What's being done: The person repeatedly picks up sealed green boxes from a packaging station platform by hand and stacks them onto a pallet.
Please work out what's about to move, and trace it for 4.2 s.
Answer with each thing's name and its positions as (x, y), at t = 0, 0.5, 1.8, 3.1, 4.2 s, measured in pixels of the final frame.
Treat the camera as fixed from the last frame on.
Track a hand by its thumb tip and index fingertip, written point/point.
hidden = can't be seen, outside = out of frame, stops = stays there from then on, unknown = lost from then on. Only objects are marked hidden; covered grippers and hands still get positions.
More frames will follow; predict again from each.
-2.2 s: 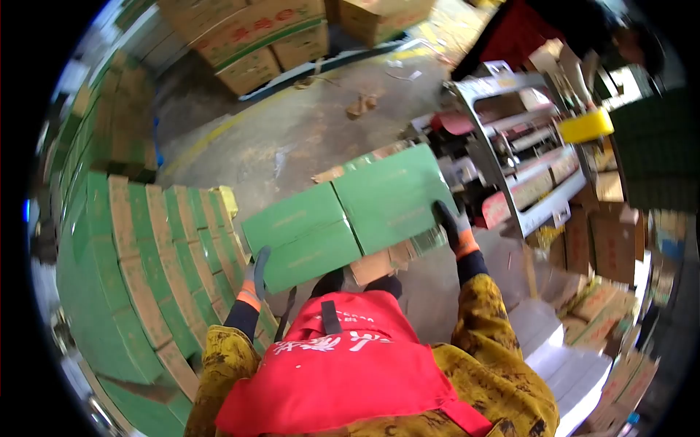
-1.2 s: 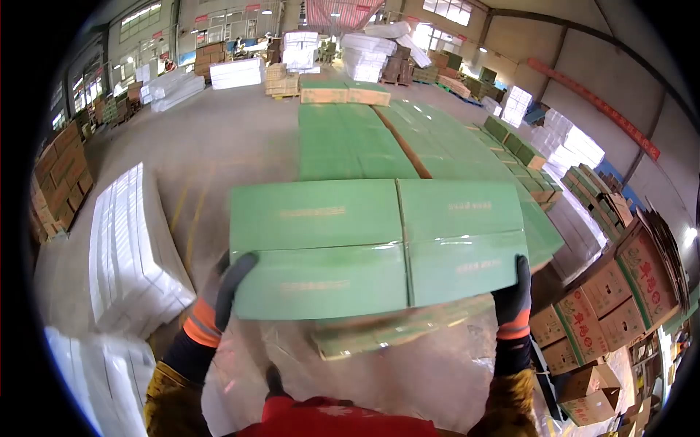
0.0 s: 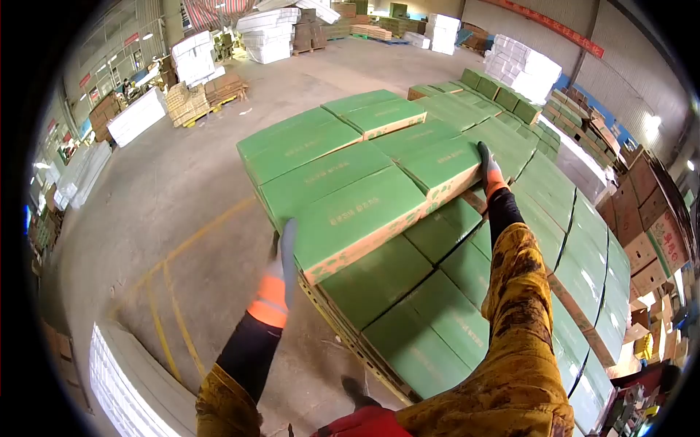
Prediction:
pair of sealed green boxes: (383, 184) (397, 187) hidden hidden hidden
sealed green box: hidden hidden (628, 417) (623, 400) (615, 403)
left hand: (297, 222)/(296, 221) (283, 292)/(285, 276) (533, 436)/(534, 434) (614, 390)/(616, 383) (613, 390)/(616, 382)
right hand: (484, 144)/(477, 147) (500, 162)/(499, 156) outside (614, 409)/(609, 413) unknown

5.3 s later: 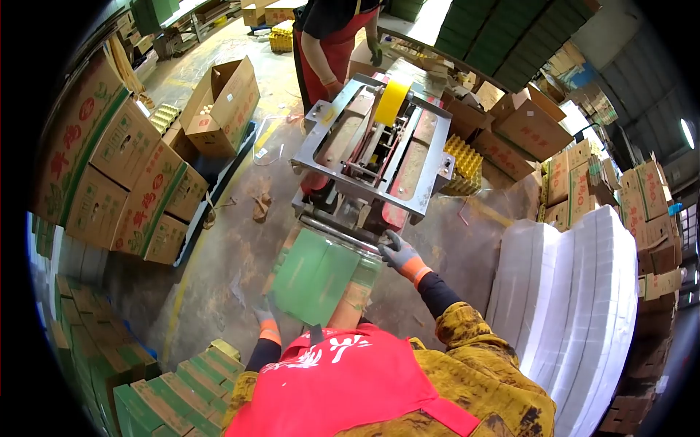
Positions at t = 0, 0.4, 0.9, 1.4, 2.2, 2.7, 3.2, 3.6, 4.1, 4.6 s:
left hand: (269, 296)/(257, 293) (289, 312)/(281, 304) (281, 306)/(286, 302) (282, 296)/(284, 300) stops
right hand: (380, 247)/(388, 231) (342, 242)/(352, 232) (334, 275)/(351, 265) (322, 278)/(349, 255) (341, 290)/(355, 277) (340, 288)/(353, 277) unknown

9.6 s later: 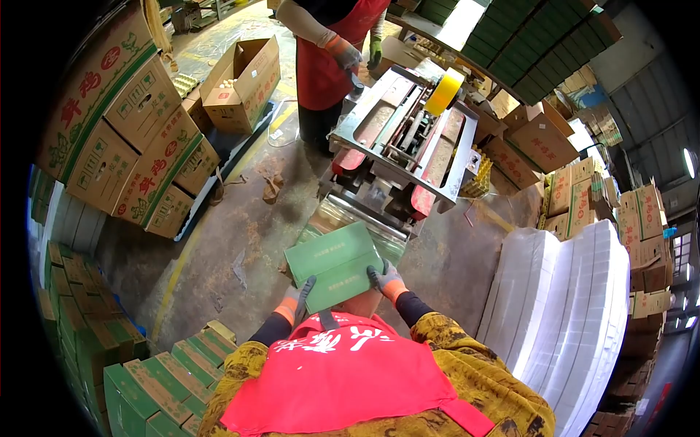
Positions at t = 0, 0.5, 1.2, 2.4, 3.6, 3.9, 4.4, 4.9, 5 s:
sealed green box: (335, 265) (335, 266) (334, 266) (334, 265) (334, 266) (334, 266) (337, 264) (358, 262) (360, 262)
left hand: (312, 278)/(312, 279) (312, 277)/(313, 278) (312, 277)/(312, 278) (314, 276)/(313, 278) (315, 277)/(312, 276) (313, 276)/(314, 278) (314, 278)/(311, 278) (328, 287)/(336, 293) (328, 286)/(336, 294)

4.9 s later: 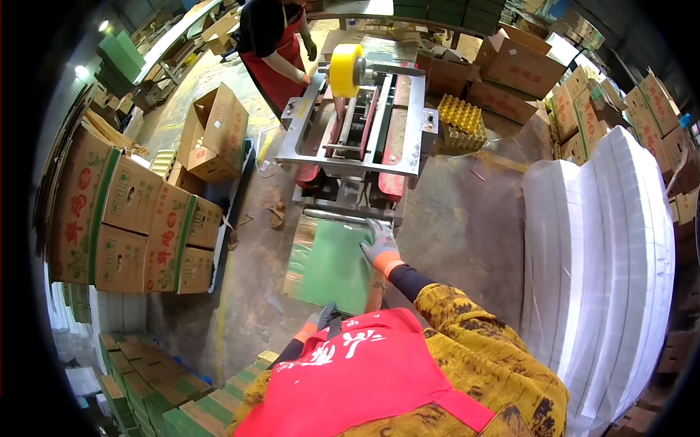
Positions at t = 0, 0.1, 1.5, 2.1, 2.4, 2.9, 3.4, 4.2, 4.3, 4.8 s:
sealed green box: (337, 267) (339, 266) (343, 265) (346, 266) (344, 266) (345, 267) (344, 265) (343, 266) (340, 269) (305, 289)
left hand: (319, 298)/(333, 301) (320, 297)/(333, 301) (240, 298)/(244, 297) (243, 296)/(246, 294) (244, 292)/(247, 291) (243, 290)/(248, 290) (247, 297)/(248, 289) (248, 292)/(250, 285) (256, 286)/(257, 276) (286, 304)/(280, 280)
right hand: (361, 245)/(370, 221) (364, 246)/(376, 221) (346, 284)/(375, 280) (347, 284)/(380, 281) (346, 284)/(378, 281) (348, 285)/(379, 281) (350, 284)/(376, 281) (347, 287)/(371, 281) (340, 294)/(366, 286) (313, 312)/(334, 301)

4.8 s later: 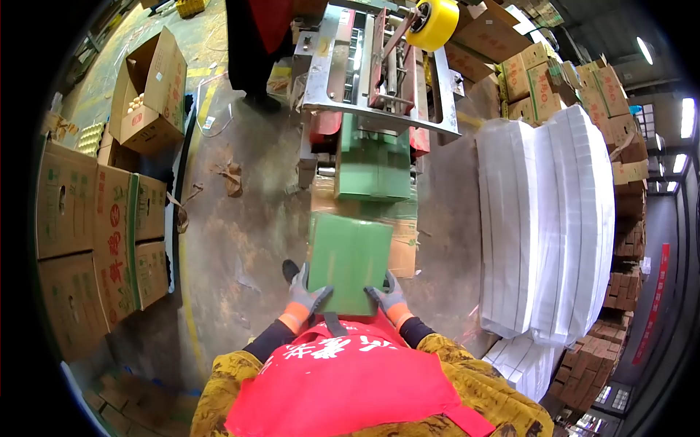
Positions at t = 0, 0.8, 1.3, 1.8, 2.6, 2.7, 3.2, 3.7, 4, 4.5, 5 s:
sealed green box: (348, 264) (370, 273) (363, 306) (361, 335) outside outside outside outside outside outside hidden
sealed green box: (374, 164) (411, 176) (394, 239) (391, 301) outside outside outside outside outside outside hidden
left hand: (330, 288)/(308, 261) (361, 311)/(361, 302) (344, 351)/(347, 331) (357, 364)/(351, 352) outside outside outside outside outside outside (495, 399)/(500, 394)
right hand: (369, 288)/(384, 269) (391, 203)/(407, 184) (397, 185)/(391, 176) (398, 200)/(385, 190) outside outside outside outside outside outside (505, 393)/(497, 389)

